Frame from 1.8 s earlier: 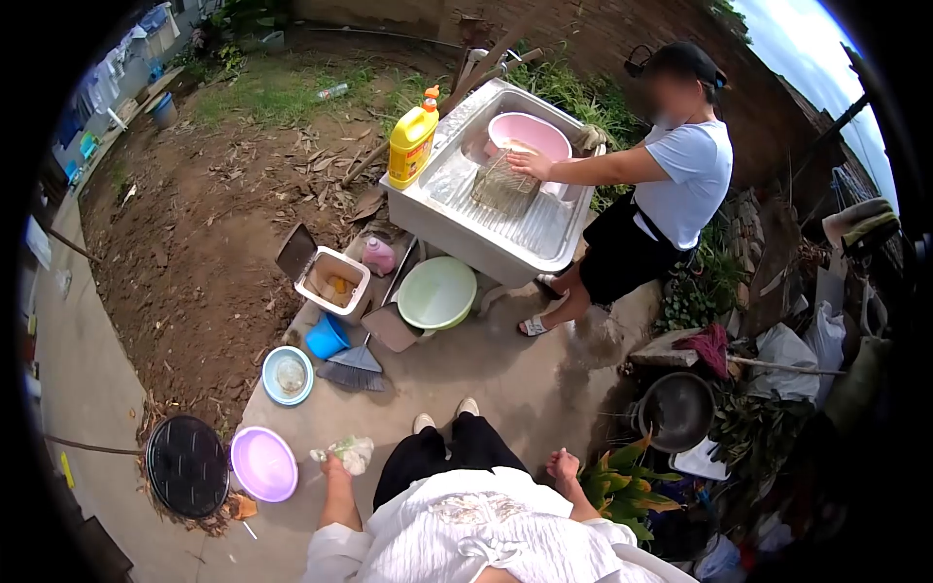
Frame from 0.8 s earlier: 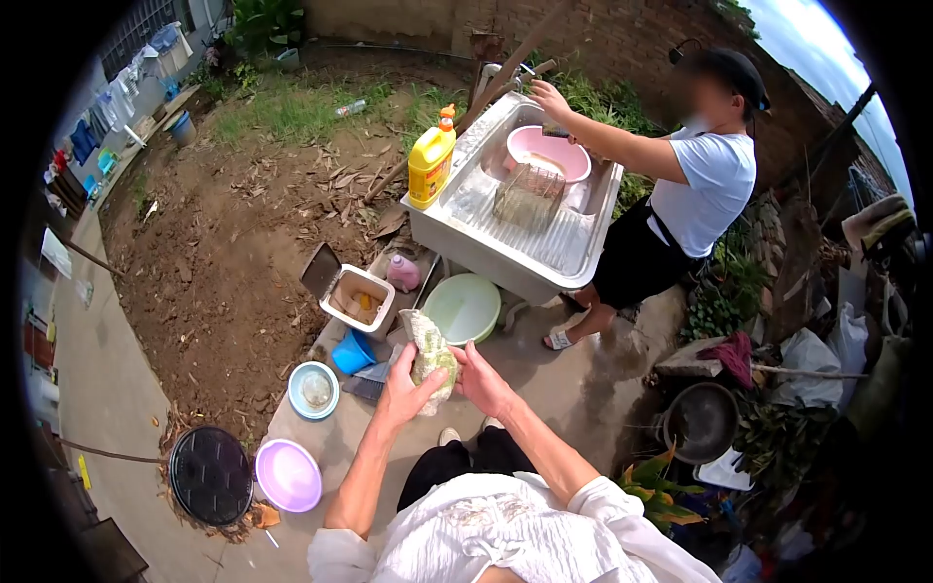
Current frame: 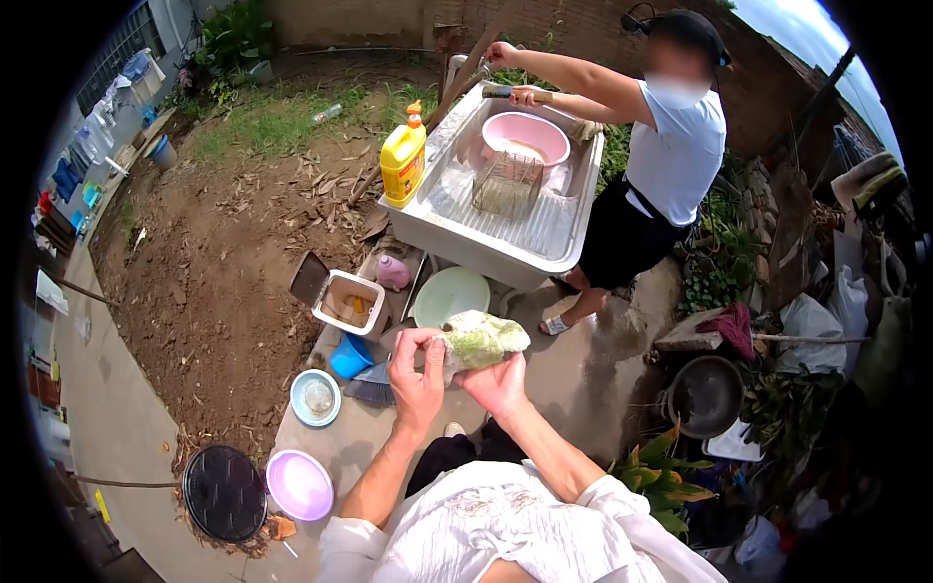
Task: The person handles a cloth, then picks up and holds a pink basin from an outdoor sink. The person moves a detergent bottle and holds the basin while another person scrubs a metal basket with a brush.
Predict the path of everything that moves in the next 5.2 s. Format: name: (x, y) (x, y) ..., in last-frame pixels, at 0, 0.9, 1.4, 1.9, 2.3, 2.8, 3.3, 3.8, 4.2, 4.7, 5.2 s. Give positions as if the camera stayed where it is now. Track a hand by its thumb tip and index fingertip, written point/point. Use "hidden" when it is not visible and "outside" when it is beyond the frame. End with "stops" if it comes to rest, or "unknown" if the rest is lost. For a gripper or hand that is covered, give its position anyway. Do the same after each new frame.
green and white cloth: (481, 341) (434, 337) (460, 341) (448, 282) (489, 218) (548, 241) (644, 363) (720, 409) (741, 405) (753, 370) (736, 270)
left hand: (439, 341)/(436, 339) (358, 314)/(362, 316) (392, 380)/(391, 364) (414, 223)/(441, 213) (470, 180)/(474, 183) (458, 234)/(462, 240) (385, 377)/(387, 381) (492, 343)/(494, 346) (568, 332)/(566, 340) (541, 359)/(542, 367) (550, 382)/(553, 385)
right hand: (512, 331)/(474, 320) (495, 319)/(487, 326) (529, 264)/(514, 275) (462, 300)/(427, 307) (522, 207)/(484, 203) (569, 229)/(547, 223) (669, 365)/(663, 352) (736, 410)/(729, 394) (758, 404)/(749, 391) (766, 374)/(762, 365) (748, 268)/(741, 263)

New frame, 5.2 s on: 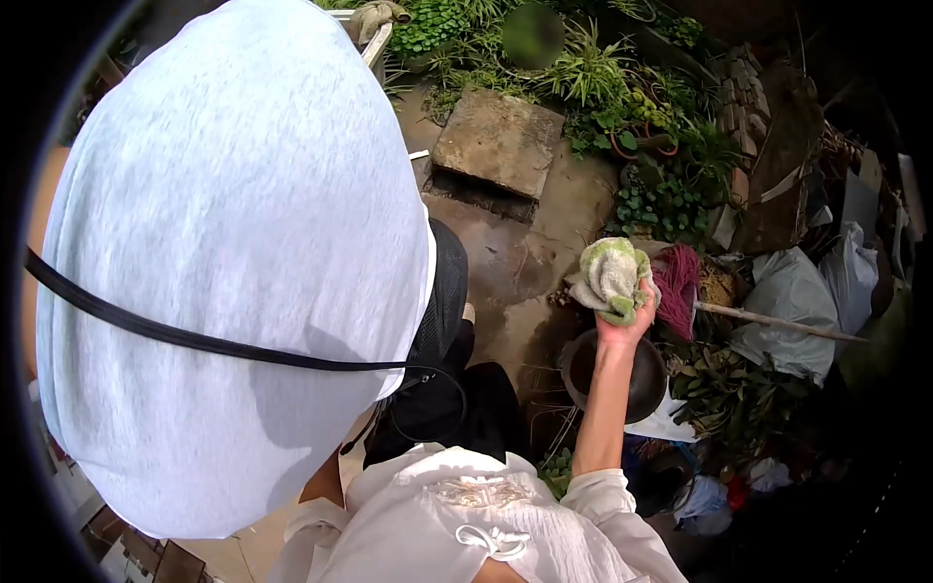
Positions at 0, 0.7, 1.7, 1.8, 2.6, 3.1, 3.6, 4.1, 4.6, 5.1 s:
green and white cloth: (612, 278) (538, 174) (623, 63) (637, 66) outside outside (143, 43) (164, 11) (149, 45) (147, 44)
pink plastic basin: (274, 86) (274, 86) (281, 82) (282, 80) (253, 38) (240, 57) (218, 76) (215, 85) (209, 74) (217, 64)
left hand: (337, 402)/(345, 403) (461, 474)/(465, 475) (298, 106)/(302, 125) (299, 105)/(308, 115) (241, 83)/(211, 81) (237, 106)/(207, 113) (242, 99)/(245, 104) (247, 100)/(250, 104) (233, 105)/(194, 117) (242, 110)/(209, 106)
right hand: (644, 279)/(633, 258) (563, 157)/(543, 153) (642, 47)/(631, 54) (657, 48)/(647, 55) outside outside (142, 54)/(150, 34) (149, 45)/(142, 53) (148, 49)/(146, 48) (148, 47)/(150, 43)

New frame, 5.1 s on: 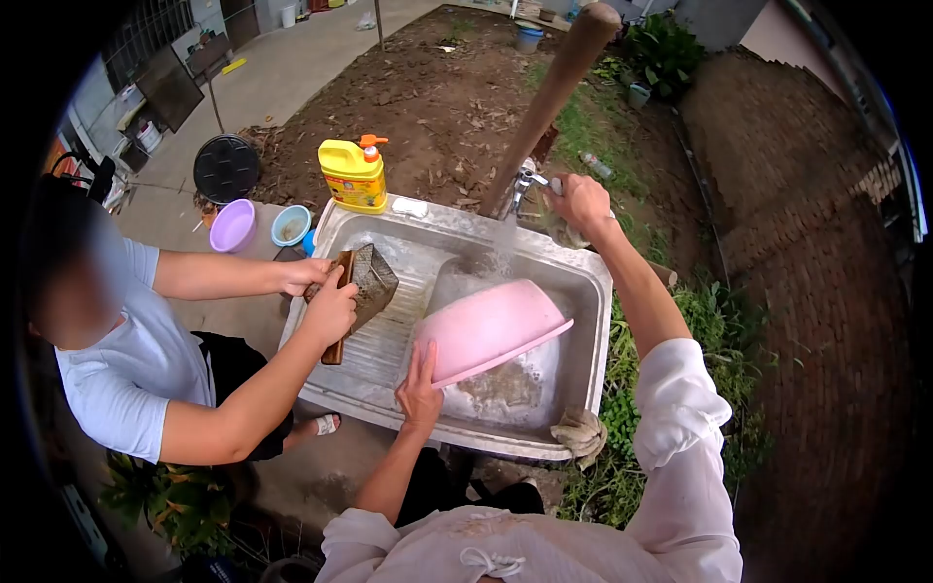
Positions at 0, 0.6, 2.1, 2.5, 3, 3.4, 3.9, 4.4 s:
green and white cloth: (557, 189) (628, 271) (530, 232) (627, 380) (551, 483) (528, 466) (474, 478) (465, 474)
pink plastic basin: (490, 331) (488, 326) (481, 333) (494, 360) (518, 381) (518, 386) (493, 402) (488, 401)
left hand: (430, 376)/(432, 343) (455, 371)/(451, 361) (436, 375)/(428, 349) (453, 405)/(450, 396) (495, 435)/(488, 438) (479, 462)/(475, 445) (330, 570)/(332, 570) (353, 563)/(353, 562)
right hand: (551, 194)/(560, 191) (631, 246)/(640, 235) (518, 188)/(552, 203) (645, 341)/(639, 351) (564, 438)/(559, 436) (551, 436)/(543, 435) (509, 450)/(500, 448) (493, 448)/(484, 442)

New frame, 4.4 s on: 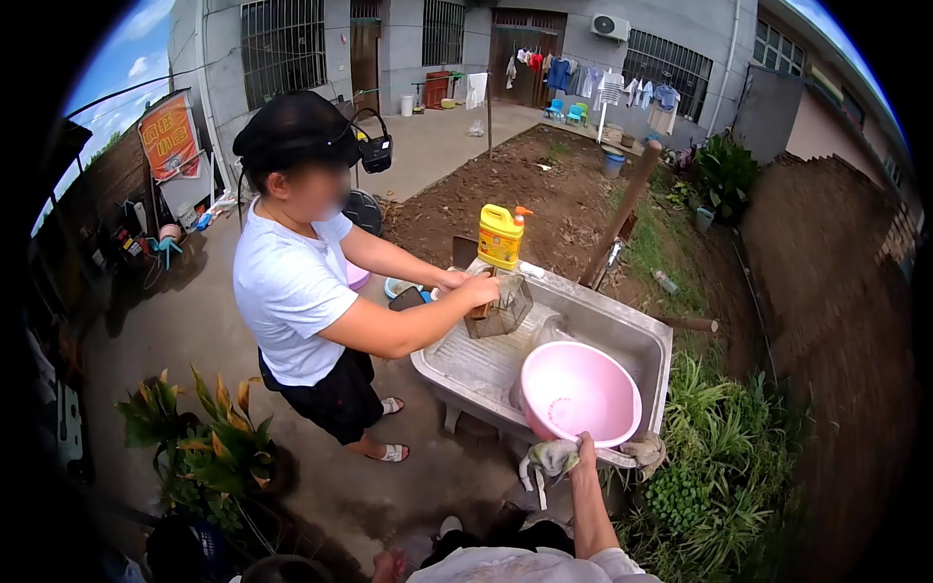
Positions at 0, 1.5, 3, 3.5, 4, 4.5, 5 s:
left hand: (399, 549)/(398, 549) (377, 535)/(384, 546) (379, 536)/(384, 540) (385, 542)/(383, 543) (383, 539)/(378, 547) (395, 551)/(392, 552) (441, 494)/(437, 505)

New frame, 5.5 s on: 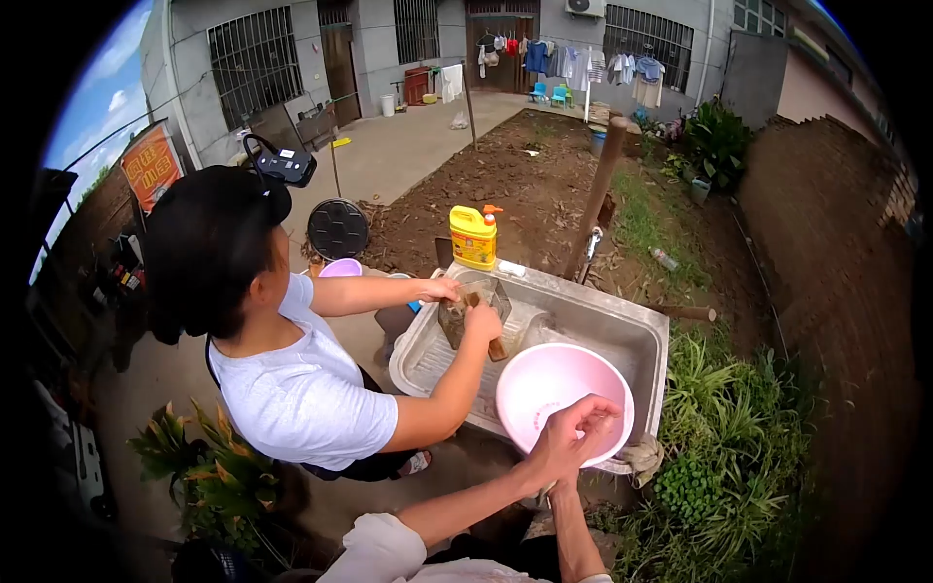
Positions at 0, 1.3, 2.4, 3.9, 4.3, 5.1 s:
green and white cloth: hidden (541, 487) (562, 481) (588, 516) stops
pink plastic basin: (564, 399) (560, 408) (570, 404) (580, 431) stops
yellow detergent pump bottle: (474, 238) (479, 240) (517, 256) (492, 404) stops
left hand: (606, 422)/(613, 412) (474, 239)/(476, 221) (520, 228)/(527, 222) (485, 404)/(483, 399) (483, 417)/(478, 410) (483, 418)/(478, 410)
right hand: (562, 442)/(558, 436) (563, 463)/(567, 462) (581, 457)/(577, 455) (604, 484)/(599, 482) stops

